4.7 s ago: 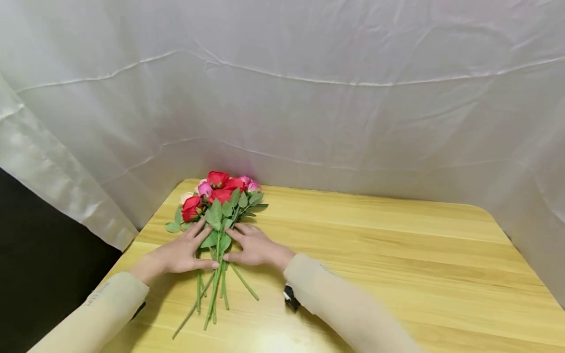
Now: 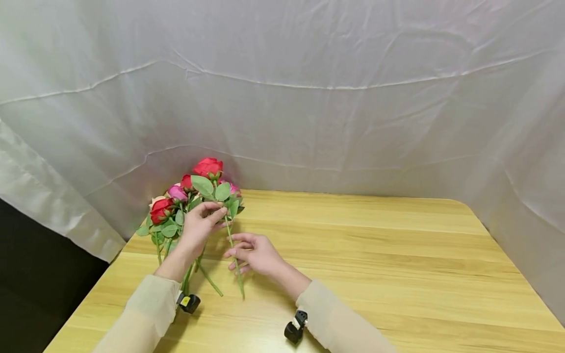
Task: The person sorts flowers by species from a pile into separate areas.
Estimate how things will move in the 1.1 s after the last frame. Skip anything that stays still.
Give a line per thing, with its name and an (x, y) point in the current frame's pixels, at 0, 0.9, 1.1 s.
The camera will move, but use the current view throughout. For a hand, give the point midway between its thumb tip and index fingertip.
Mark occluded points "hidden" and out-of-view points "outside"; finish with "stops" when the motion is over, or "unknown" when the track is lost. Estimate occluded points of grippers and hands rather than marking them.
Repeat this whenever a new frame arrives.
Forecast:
red rose: (223, 211) (286, 204) (312, 202)
right hand: (231, 245) (288, 235) (313, 234)

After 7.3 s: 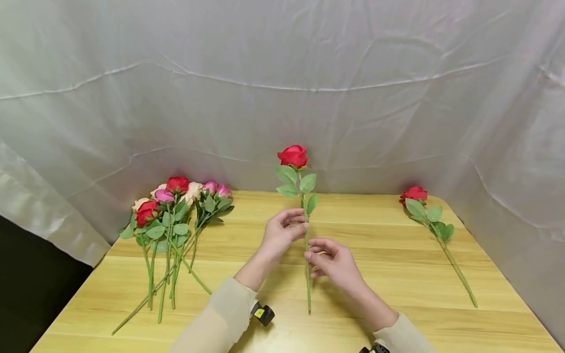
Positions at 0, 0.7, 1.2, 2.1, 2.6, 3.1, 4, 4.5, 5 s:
red rose: (305, 211) (308, 209) (333, 202) (392, 212) (417, 221) (420, 230) (415, 236) stops
left hand: (308, 218) (310, 216) (288, 211) (213, 215) (199, 220) (198, 222) (200, 233) stops
right hand: (309, 249) (313, 247) (334, 240) (394, 247) (422, 254) (432, 260) (430, 261) (431, 261) (440, 261)

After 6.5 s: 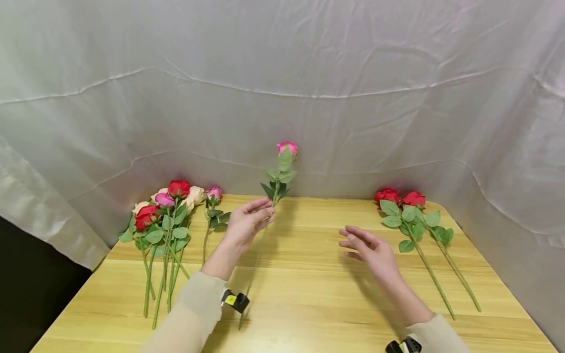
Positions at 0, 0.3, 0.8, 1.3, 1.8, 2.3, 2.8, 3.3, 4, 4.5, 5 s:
long-stemmed pink rose: (268, 218) (293, 217) (310, 227) (315, 232) (319, 231) (346, 226) (358, 239) (352, 248) stops
left hand: (272, 205) (292, 206) (310, 212) (314, 216) (313, 215) (286, 217) (238, 219) (214, 219) (207, 228) (209, 231) (211, 232)
right hand: (349, 230) (328, 234) (312, 245) (309, 247) (312, 247) (337, 244) (355, 249) (358, 261) stops

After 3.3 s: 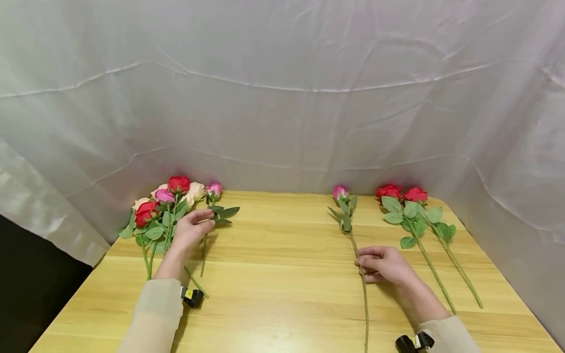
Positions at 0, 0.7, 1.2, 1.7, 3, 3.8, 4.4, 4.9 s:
short-stemmed pink rose: (211, 218) (211, 218) (209, 222) (211, 221) (255, 217) (283, 230) (285, 231) (289, 228)
left hand: (214, 216) (208, 225) (210, 228) (212, 229) (259, 221) (287, 237) (289, 238) (285, 235)
right hand: (360, 258) (360, 258) (360, 258) (361, 255) (336, 222) (292, 266) (293, 272) (297, 269)

